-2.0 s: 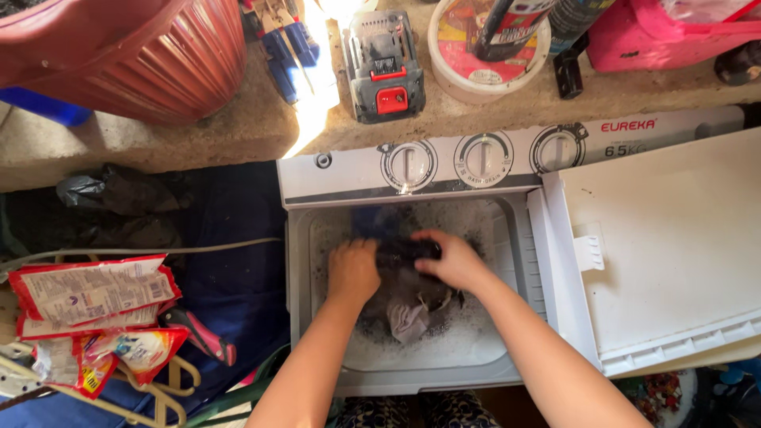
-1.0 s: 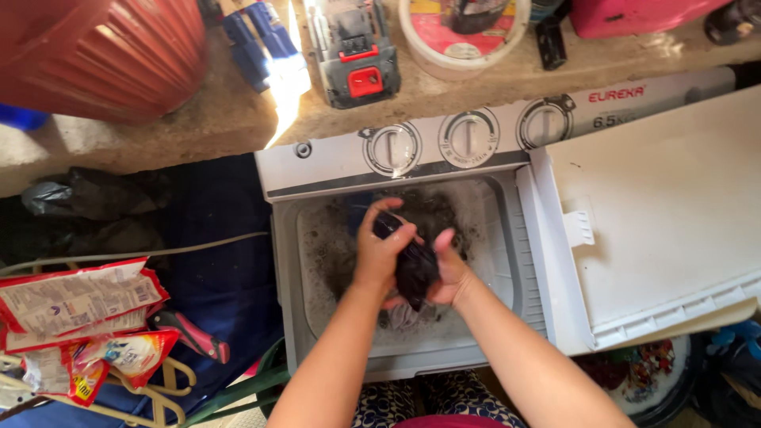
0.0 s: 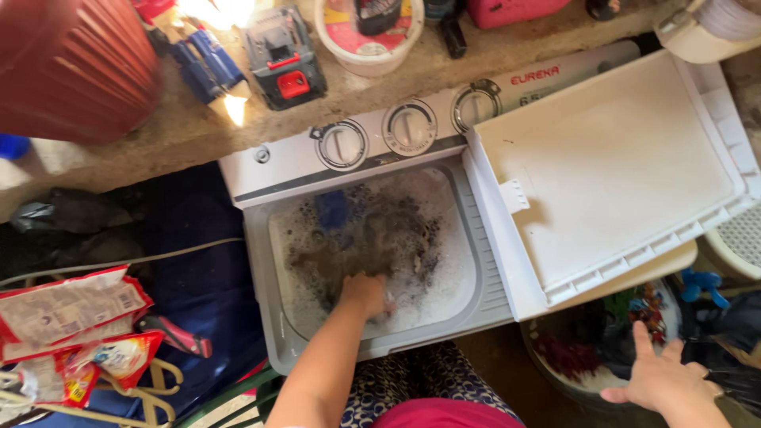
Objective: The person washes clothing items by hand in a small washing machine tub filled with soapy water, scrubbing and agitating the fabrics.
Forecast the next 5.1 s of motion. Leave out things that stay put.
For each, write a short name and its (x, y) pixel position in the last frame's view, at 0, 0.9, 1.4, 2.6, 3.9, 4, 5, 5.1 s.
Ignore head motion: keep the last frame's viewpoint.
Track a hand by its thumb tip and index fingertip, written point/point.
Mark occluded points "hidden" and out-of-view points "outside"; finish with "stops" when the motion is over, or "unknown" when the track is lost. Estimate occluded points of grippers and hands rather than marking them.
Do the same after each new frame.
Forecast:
black and cream spotted garment: hidden (371, 265) (399, 316) (349, 257) (404, 263) (389, 247) (346, 259) (355, 261)
left hand: (393, 308)/(381, 283) (386, 293)/(383, 240) (374, 268)/(371, 249) (335, 272)/(334, 268) (379, 235)/(367, 200) (358, 230)/(348, 205) (320, 222)/(348, 211) (343, 240)/(368, 231)
right hand: (581, 372)/(602, 329) (406, 254)/(416, 248) (566, 293)/(540, 278) (391, 243)/(405, 214) (493, 266)/(494, 223) (486, 268)/(479, 241) (426, 218)/(390, 226) (433, 225)/(400, 238)

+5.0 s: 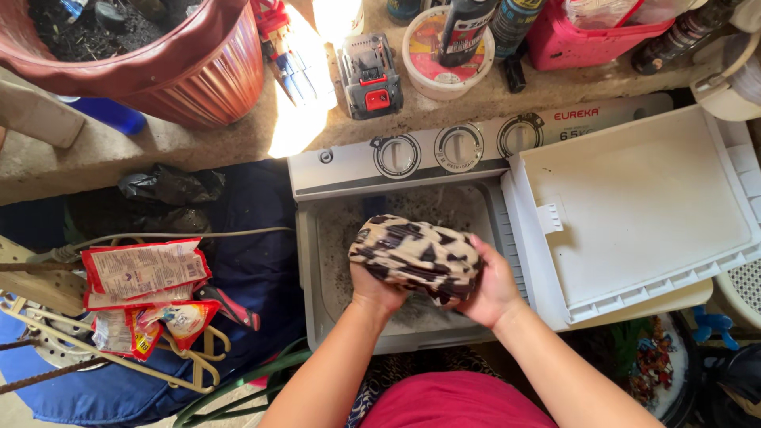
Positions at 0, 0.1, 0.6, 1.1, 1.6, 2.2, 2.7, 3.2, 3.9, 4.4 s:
black and cream spotted garment: (416, 256) (422, 259) (417, 268) (433, 262) (451, 301) (737, 370) (634, 327) hidden hidden hidden
pale lilac garment: hidden hidden hidden hidden hidden hidden hidden (407, 285) (413, 299) (445, 292)
left hand: (372, 226)/(400, 220) (394, 245)/(415, 241) (365, 256)/(367, 245) (435, 249)/(444, 245) (434, 282)/(429, 285) (402, 321)/(407, 295) (358, 283)/(358, 262) (384, 300)/(377, 288) (385, 301)/(389, 302) (406, 277)/(426, 270)
right hand: (471, 236)/(434, 239) (473, 244)/(438, 252) (457, 243)/(438, 234) (388, 358)/(392, 343) (394, 344)/(397, 337) (614, 371)/(624, 358) (350, 329)/(366, 318) (458, 272)/(454, 269) (426, 276)/(443, 280) (406, 336)/(407, 333)

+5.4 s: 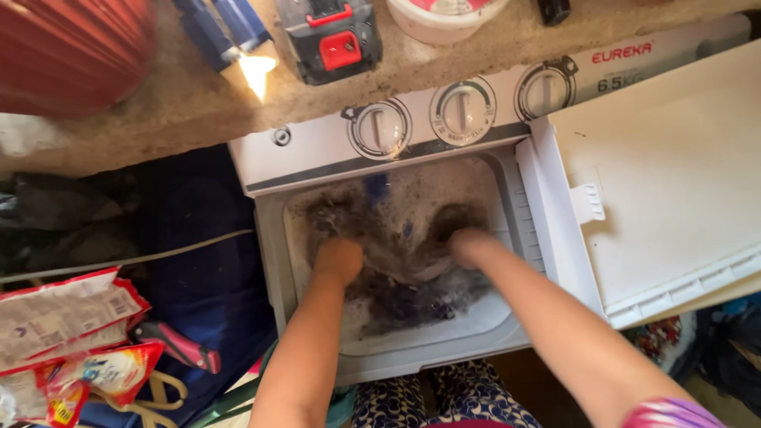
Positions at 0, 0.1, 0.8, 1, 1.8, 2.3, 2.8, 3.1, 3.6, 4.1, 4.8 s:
pale lilac garment: (411, 266) (433, 265) (421, 319) (448, 299) (444, 298) (451, 325) (433, 292) (412, 310) (418, 288) (416, 279) (646, 372)
teal, red and orange garment: hidden hidden hidden (386, 295) (382, 296) (353, 276) (328, 257) stops
left hand: (347, 250)/(344, 247) (337, 241)/(334, 239) (378, 313)/(377, 313) (376, 269)/(377, 266) (377, 285)/(374, 266) (330, 271)/(315, 252) (426, 312)/(423, 298) (410, 341)/(423, 275) (441, 313)/(433, 274) (420, 247)/(405, 247) (590, 373)/(597, 343)
right hand: (462, 258)/(458, 259) (477, 252)/(459, 254) (447, 306)/(452, 296) (463, 276)/(457, 264) (465, 283)/(465, 276) (445, 320)/(449, 319) (444, 300)/(447, 295) (427, 316)/(426, 310) (442, 242)/(407, 259) (393, 302)/(394, 293) (627, 378)/(677, 361)

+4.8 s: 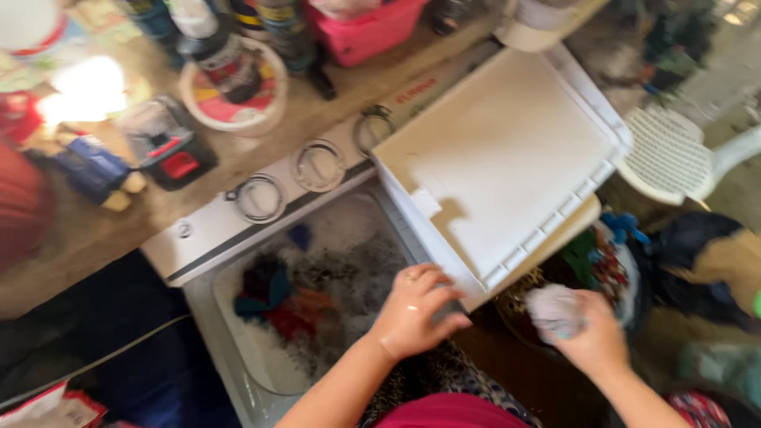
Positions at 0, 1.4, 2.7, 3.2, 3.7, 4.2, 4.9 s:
navy garment with beige ring pattern: hidden (284, 301) (289, 295) (332, 266) (322, 261) (317, 280) (321, 297)
left hand: (462, 322)/(456, 296) (260, 352)/(250, 341) (345, 314)/(286, 274) (263, 277)/(275, 271) (224, 301)/(234, 269) (232, 288)/(243, 263) (252, 277)/(273, 276)
right hand: (543, 324)/(572, 292) (303, 318)/(287, 290) (238, 336)/(211, 323) (388, 269)/(362, 242) (353, 245)/(332, 237) (355, 331)/(336, 290) (321, 299)/(329, 300)

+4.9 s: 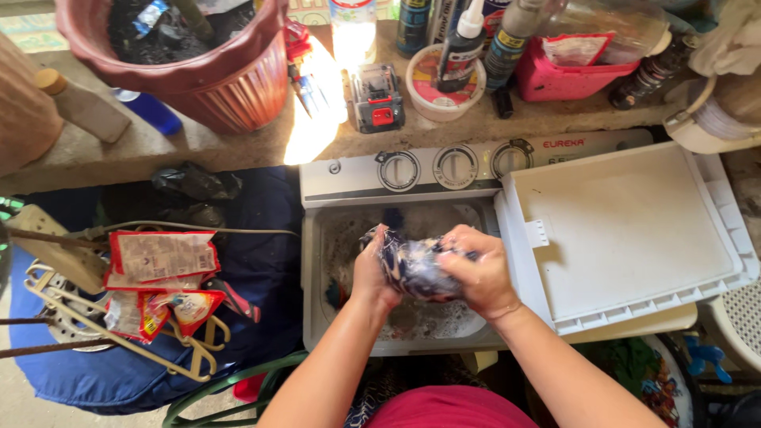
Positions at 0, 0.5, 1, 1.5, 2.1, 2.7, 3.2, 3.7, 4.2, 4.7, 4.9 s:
navy garment with beige ring pattern: (419, 266) (452, 241) (503, 310) (600, 361) stops
royal blue garment: (392, 218) (392, 218) (392, 218) (388, 209) (395, 266) (399, 265) (395, 301) (468, 257) (442, 273) (402, 263) (414, 283)
left hand: (383, 224)/(396, 232) (457, 244)/(442, 243) (408, 244)/(411, 258) (404, 237)/(392, 216) (403, 295)/(395, 296) (380, 271)/(384, 255) (384, 326)/(388, 307) (422, 263)/(425, 247) (438, 260)/(439, 251) (382, 234)/(395, 230) (413, 263)/(425, 276)
right hand: (443, 260)/(448, 264) (389, 326)/(392, 324) (558, 301)/(550, 309) (657, 400)/(712, 410) (424, 305)/(422, 273) (423, 269)/(416, 260) (406, 312)/(415, 309) (513, 258)/(484, 231) (453, 250)/(429, 251) (447, 254)/(422, 269) (446, 239)/(409, 249)

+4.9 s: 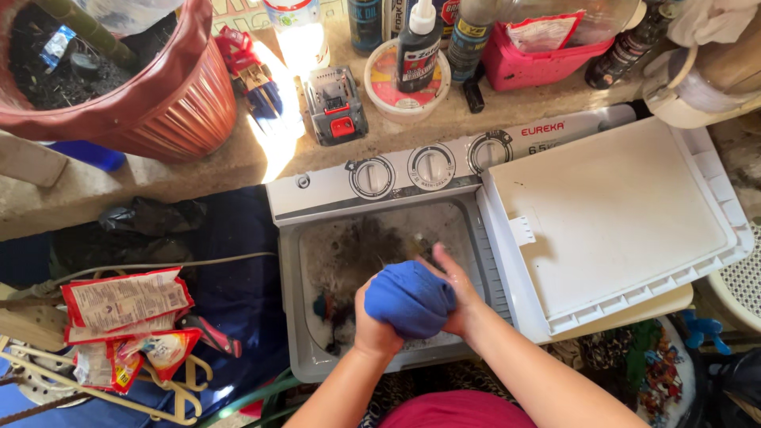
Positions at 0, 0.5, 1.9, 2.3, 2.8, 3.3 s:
royal blue garment: (409, 298) (381, 267) hidden hidden hidden hidden
grey-blue patterned garment: hidden hidden hidden hidden (404, 293) (388, 240)
left hand: (405, 283)/(419, 295) (391, 257)/(394, 259) (364, 232)/(367, 220) (365, 303)/(364, 306) (364, 314)/(362, 306) (338, 274)/(336, 259)
right hand: (437, 246)/(401, 260) (375, 329)/(392, 330) (397, 239)/(399, 208) (417, 285)/(420, 285) (429, 297)/(437, 298) (422, 243)/(417, 229)

